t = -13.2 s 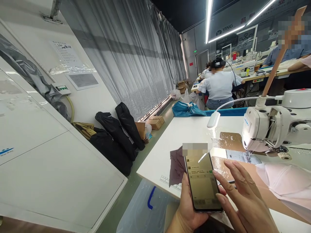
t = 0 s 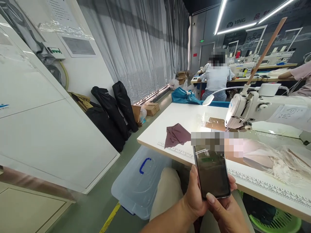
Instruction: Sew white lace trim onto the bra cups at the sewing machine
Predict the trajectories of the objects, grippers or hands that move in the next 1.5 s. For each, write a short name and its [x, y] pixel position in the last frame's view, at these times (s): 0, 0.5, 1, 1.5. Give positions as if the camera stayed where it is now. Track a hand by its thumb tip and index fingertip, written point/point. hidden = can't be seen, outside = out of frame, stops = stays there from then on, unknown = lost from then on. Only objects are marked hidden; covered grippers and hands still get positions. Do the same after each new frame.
left hand: [191, 164]/[230, 176] [192, 159]/[227, 171] [194, 159]/[228, 170] [193, 160]/[229, 174]

